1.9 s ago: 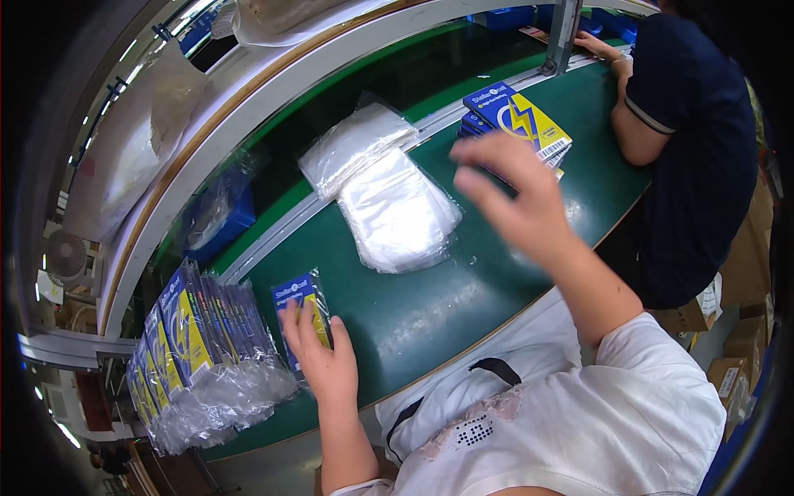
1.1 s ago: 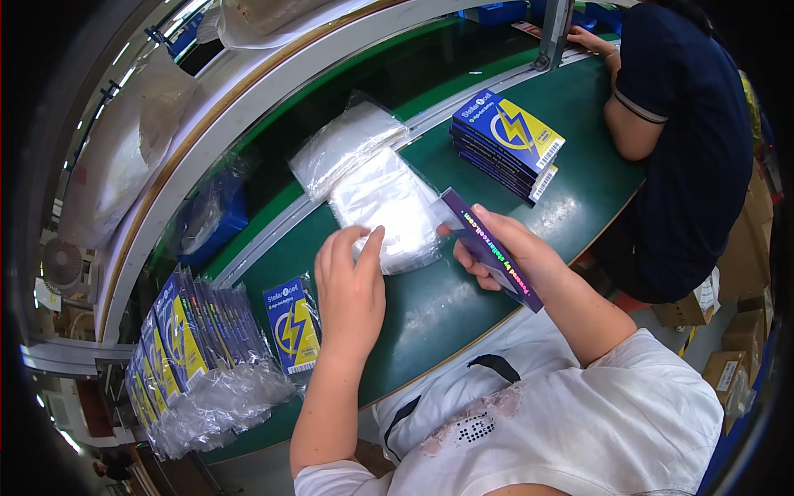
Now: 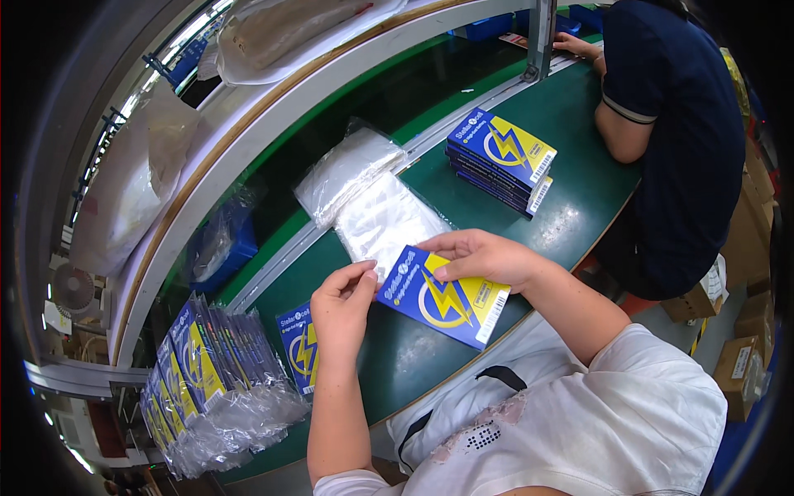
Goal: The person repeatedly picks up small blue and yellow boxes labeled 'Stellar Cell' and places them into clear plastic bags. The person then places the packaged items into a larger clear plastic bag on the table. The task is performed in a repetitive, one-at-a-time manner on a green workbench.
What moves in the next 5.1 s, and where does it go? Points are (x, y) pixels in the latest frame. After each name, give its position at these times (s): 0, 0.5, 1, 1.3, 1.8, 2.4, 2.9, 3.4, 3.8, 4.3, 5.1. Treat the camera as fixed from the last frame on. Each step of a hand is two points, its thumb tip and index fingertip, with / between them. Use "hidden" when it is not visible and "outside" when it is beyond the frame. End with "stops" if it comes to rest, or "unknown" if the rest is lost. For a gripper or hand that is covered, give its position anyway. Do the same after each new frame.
blue and yellow Stellar Cell box: (444, 295) (420, 287) (390, 241) (430, 326) (303, 335) (306, 323) (302, 337) stops
blue and yellow Stellar Cell box: (502, 148) (502, 148) (502, 148) (502, 148) (502, 148) (502, 148) (498, 147) (498, 239) (434, 307) (436, 284) (429, 280)
clear plastic bag: (391, 229) (391, 237) (397, 245) (432, 328) (305, 341) (308, 330) (305, 346) stops
left hand: (370, 272)/(372, 265) (374, 288)/(366, 273) (433, 328)/(454, 309) (395, 322)/(439, 306) (335, 348)/(289, 324) (335, 336)/(287, 324) (393, 295)/(400, 271) (382, 278)/(384, 259) (379, 275)/(381, 258) (361, 266)/(358, 263) (369, 271)/(368, 258)
right hand: (434, 273)/(412, 254) (430, 271)/(442, 286) (445, 280)/(430, 233) (427, 413)/(395, 406) (435, 400)/(410, 382) (436, 372)/(422, 360) (481, 167)/(492, 121) (494, 190)/(456, 238) (433, 283)/(400, 263) (429, 264)/(411, 245) (424, 267)/(413, 235)

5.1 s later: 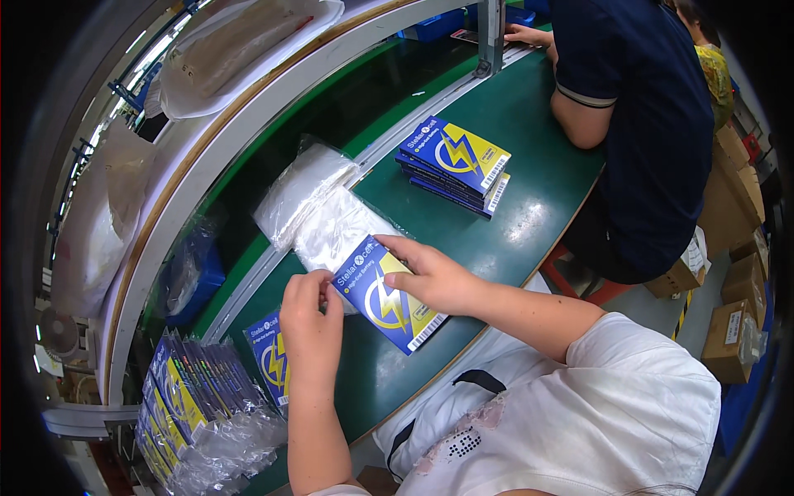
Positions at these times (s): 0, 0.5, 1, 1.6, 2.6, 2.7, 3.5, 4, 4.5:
blue and yellow Stellar Cell box: (391, 293) (414, 283) (376, 332) (405, 357) (272, 350) (269, 349) (270, 358) stops
blue and yellow Stellar Cell box: (455, 154) (455, 154) (455, 154) (455, 154) (455, 154) (450, 152) (467, 190) (400, 324) (391, 298)
clear plastic bag: (347, 243) (372, 237) (333, 297) (411, 354) (281, 362) (279, 360) (275, 367) stops
left hand: (330, 289)/(328, 277) (357, 303)/(342, 283) (354, 295)/(363, 270) (377, 311)/(462, 308) (303, 355)/(243, 342) (307, 347)/(246, 343) (347, 293)/(345, 276) (339, 293)/(337, 286) (350, 306)/(337, 294)
right hand: (384, 279)/(372, 247) (419, 269)/(427, 266) (443, 361)/(413, 272) (451, 371)/(443, 370) (413, 167)/(431, 100) (431, 179)/(443, 117) (457, 167)/(430, 175) (393, 303)/(368, 284) (397, 279)/(408, 290)

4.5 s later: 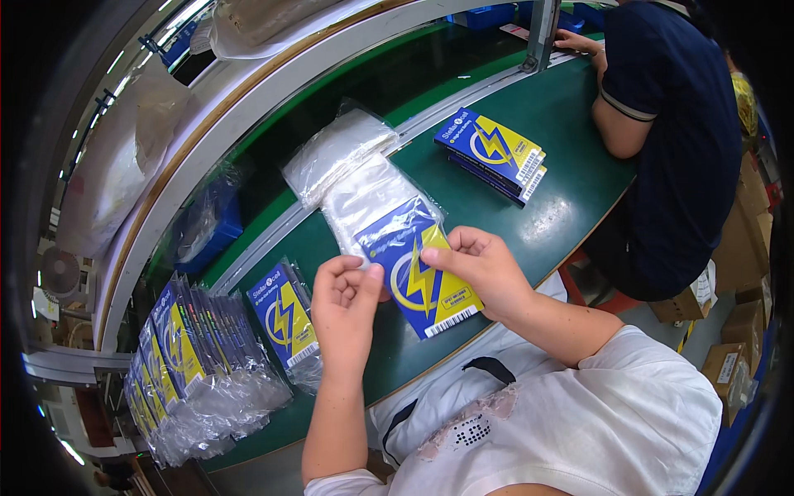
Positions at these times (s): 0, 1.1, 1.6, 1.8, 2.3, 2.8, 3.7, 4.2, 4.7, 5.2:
bagged blue and yellow box: hidden hidden hidden hidden (352, 274) (340, 292) (315, 329) hidden hidden hidden
blue and yellow Stellar Cell box: hidden hidden hidden hidden (339, 285) (325, 302) (297, 340) hidden hidden hidden
blue and yellow Stellar Cell box: (284, 315) hidden hidden hidden (329, 292) (314, 310) (285, 345) hidden hidden hidden
blue and yellow Stellar Cell box: (419, 268) (291, 301) (290, 303) (287, 308) (317, 302) (322, 324) (267, 359) (149, 333) (146, 332) (143, 325)
clear plastic bag: hidden hidden hidden hidden (353, 306) (336, 321) (301, 352) hidden hidden hidden
clear plastic bag: (288, 325) hidden hidden hidden (345, 310) (326, 326) (290, 356) hidden hidden hidden
clear plastic bag: (385, 218) (296, 310) (301, 309) (300, 314) (334, 314) (332, 328) (276, 363) (158, 346) (154, 346) (152, 341)
left hand: (376, 270)/(362, 257) (322, 319)/(268, 281) (335, 328)/(273, 290) (332, 329)/(266, 293) (371, 329)/(324, 281) (371, 353)/(299, 317) (335, 397)/(240, 353) (189, 363)/(134, 336) (171, 337)/(123, 339) (171, 333)/(121, 318)
right hand: (429, 249)/(437, 262) (414, 392)/(379, 369) (421, 328)/(399, 310) (425, 321)/(407, 304) (410, 289)/(390, 267) (369, 313)/(366, 268) (414, 297)/(401, 263) (410, 300)/(397, 268) stops

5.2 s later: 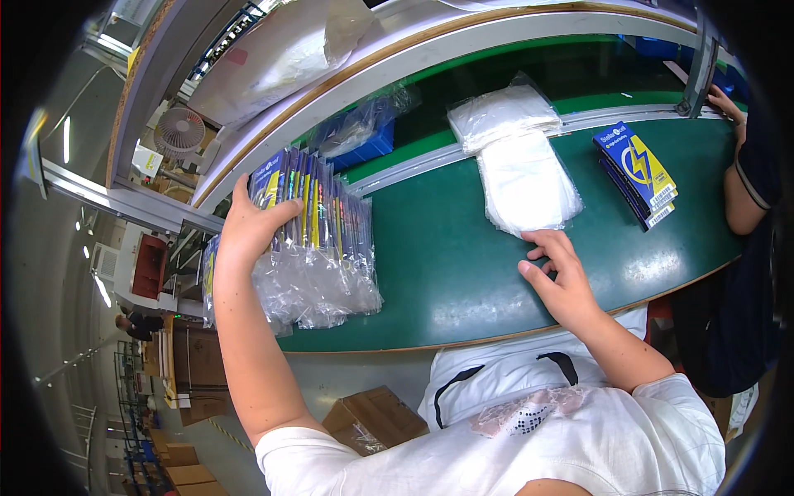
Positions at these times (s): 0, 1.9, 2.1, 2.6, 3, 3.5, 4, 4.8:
blue and yellow Stellar Cell box: (266, 193) (289, 205) (289, 207) (301, 205) (291, 204) (288, 212) (280, 217) (281, 220)
clear plastic bag: (266, 211) (292, 223) (292, 225) (303, 223) (296, 221) (291, 228) (280, 232) (285, 234)
left hand: (297, 206)/(243, 180) (268, 220)/(237, 212) (262, 202)/(244, 204) (235, 231)/(244, 221) (231, 230)/(235, 225) (307, 346)/(342, 316) (272, 270)/(322, 254) (283, 292)/(240, 288)
right hand: (525, 268)/(524, 238) (307, 257)/(294, 218) (297, 261)/(288, 207) (312, 185)/(342, 163) (300, 177)/(329, 159) (318, 138)/(331, 148) (306, 163)/(318, 191) (287, 135)/(300, 131)

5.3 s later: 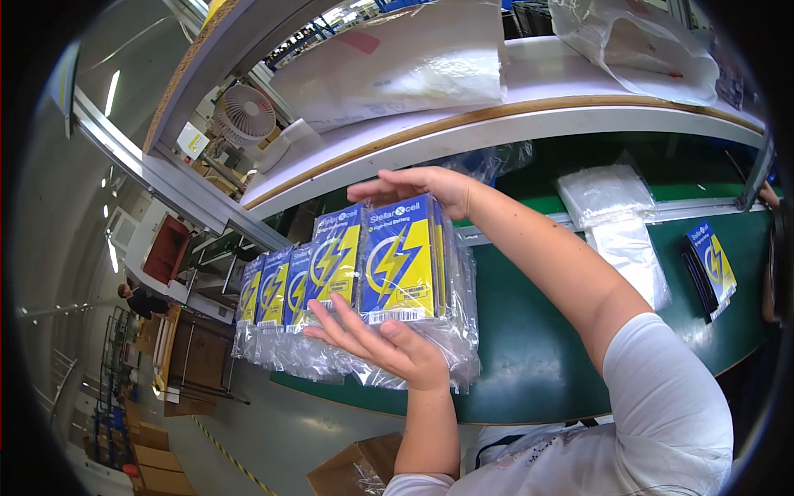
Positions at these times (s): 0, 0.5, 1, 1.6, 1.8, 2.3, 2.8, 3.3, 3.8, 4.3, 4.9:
blue and yellow Stellar Cell box: (712, 262) (712, 262) (712, 262) (712, 262) (712, 262) (709, 258) (715, 299) (652, 345) (655, 350) (642, 340) (633, 336)
left hand: (380, 325)/(336, 295) (391, 314)/(350, 287) (371, 399)/(298, 373) (334, 341)/(306, 327) (324, 374)/(294, 355) (596, 348)/(605, 322) (611, 298)/(619, 286) (622, 295)/(628, 272) (614, 296)/(622, 283) (606, 284)/(606, 278) (627, 321)/(629, 309)
right hand: (380, 170)/(354, 195) (414, 135)/(377, 192) (471, 177)/(465, 174) (481, 301)/(475, 252) (540, 324)/(534, 263) (691, 284)/(710, 231) (727, 283)/(697, 279) (659, 323)/(630, 291) (661, 324)/(635, 289) (646, 319)/(632, 286) (634, 339)/(632, 329)

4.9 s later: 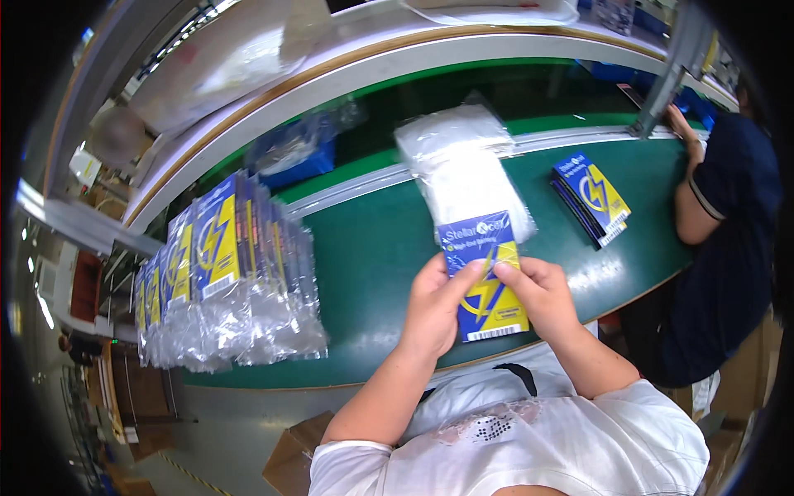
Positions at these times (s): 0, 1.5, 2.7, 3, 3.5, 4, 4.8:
blue and yellow Stellar Cell box: (484, 277) (419, 263) stops
blue and yellow Stellar Cell box: (592, 192) (587, 183) (513, 312) (495, 285) (499, 279) (428, 317) (368, 269)
clear plastic bag: (471, 217) (421, 274) stops
clear plastic bag: hidden (484, 205) (483, 209) (486, 202) (480, 210) (402, 271) (370, 278)
left hand: (473, 261)/(478, 248) (456, 259)/(471, 244) (450, 234)/(456, 222) (447, 233)/(455, 224) (449, 246)/(445, 236) (410, 302)/(410, 284) (404, 306)/(342, 255)
right hand: (492, 279)/(493, 269) (558, 210)/(607, 161) (525, 292)/(492, 264) (506, 263)/(474, 238) (505, 260)/(495, 238) (442, 349)/(446, 310) (444, 396)/(417, 361)

